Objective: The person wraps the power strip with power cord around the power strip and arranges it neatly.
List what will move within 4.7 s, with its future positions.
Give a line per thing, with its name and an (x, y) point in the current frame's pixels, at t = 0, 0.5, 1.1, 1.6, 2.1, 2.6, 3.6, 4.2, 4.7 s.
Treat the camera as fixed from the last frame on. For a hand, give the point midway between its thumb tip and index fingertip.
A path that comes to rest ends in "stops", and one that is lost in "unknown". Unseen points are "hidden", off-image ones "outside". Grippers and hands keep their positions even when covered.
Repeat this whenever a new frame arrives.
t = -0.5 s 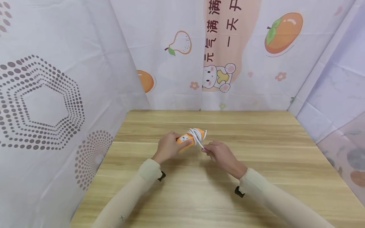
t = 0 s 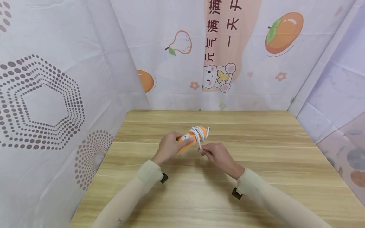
orange power strip with white cord: (191, 138) (189, 137) (196, 150) (200, 169) (202, 160) (196, 152) (194, 152) (194, 152) (192, 159)
left hand: (188, 143) (188, 141) (195, 152) (196, 176) (200, 165) (197, 154) (194, 154) (187, 152) (181, 154)
right hand: (198, 154) (198, 158) (207, 153) (201, 155) (205, 150) (201, 154) (195, 151) (202, 147) (214, 139)

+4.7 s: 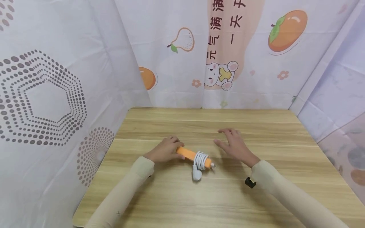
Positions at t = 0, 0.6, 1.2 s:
orange power strip with white cord: (193, 156) (199, 151) (198, 145)
left hand: (183, 152) (186, 148) (186, 144)
right hand: (216, 137) (217, 141) (216, 145)

